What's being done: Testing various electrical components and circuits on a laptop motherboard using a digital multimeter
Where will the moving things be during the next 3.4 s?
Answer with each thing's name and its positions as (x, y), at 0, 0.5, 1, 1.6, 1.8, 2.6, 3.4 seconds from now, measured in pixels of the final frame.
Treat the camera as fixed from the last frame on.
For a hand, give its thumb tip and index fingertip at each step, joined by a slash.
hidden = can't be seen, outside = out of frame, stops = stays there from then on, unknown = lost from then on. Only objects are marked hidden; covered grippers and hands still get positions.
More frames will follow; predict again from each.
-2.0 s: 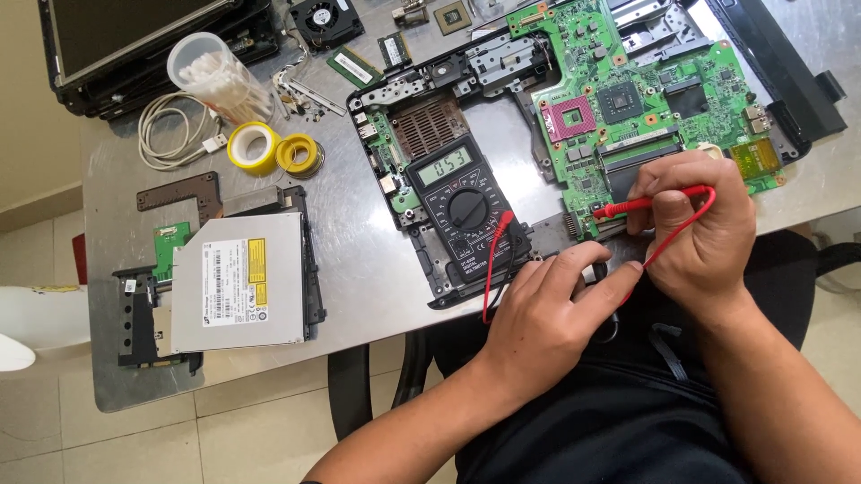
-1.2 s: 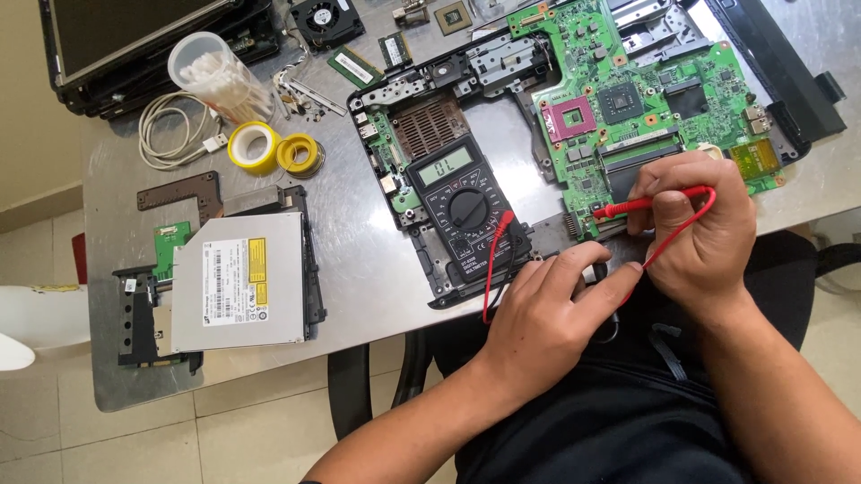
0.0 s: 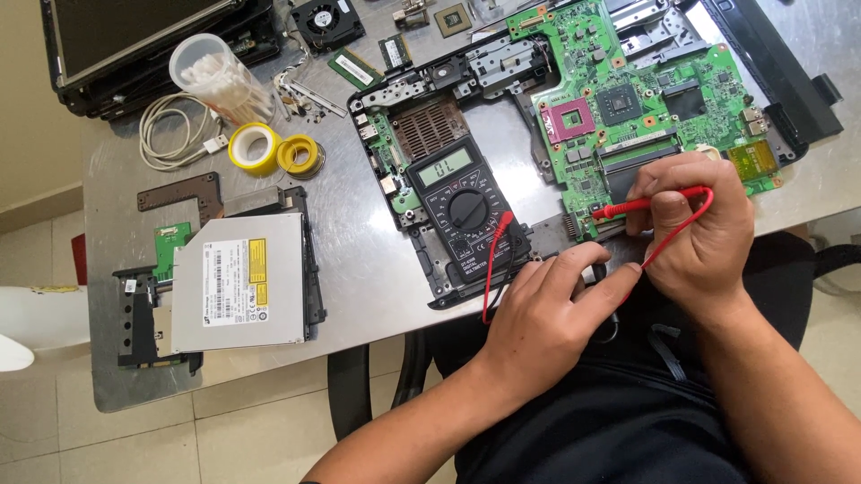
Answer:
red multimeter probe: (643, 204) (709, 199) (687, 193) (683, 183) (676, 182) (669, 171) (669, 189)
black multimeter probe: (600, 272) (607, 272) (639, 241) (638, 216) (629, 213) (625, 211) (619, 217)
left hand: (603, 287)/(632, 268) (610, 285)/(645, 270) (647, 272)/(675, 255) (653, 248)/(670, 233) (652, 244)/(668, 231) (639, 241)/(656, 223) (639, 248)/(650, 228)
right hand: (667, 186)/(661, 190) (767, 183)/(747, 183) (722, 167)/(704, 178) (712, 167)/(699, 177) (705, 160)/(696, 174) (685, 149)/(678, 169) (700, 179)/(684, 190)

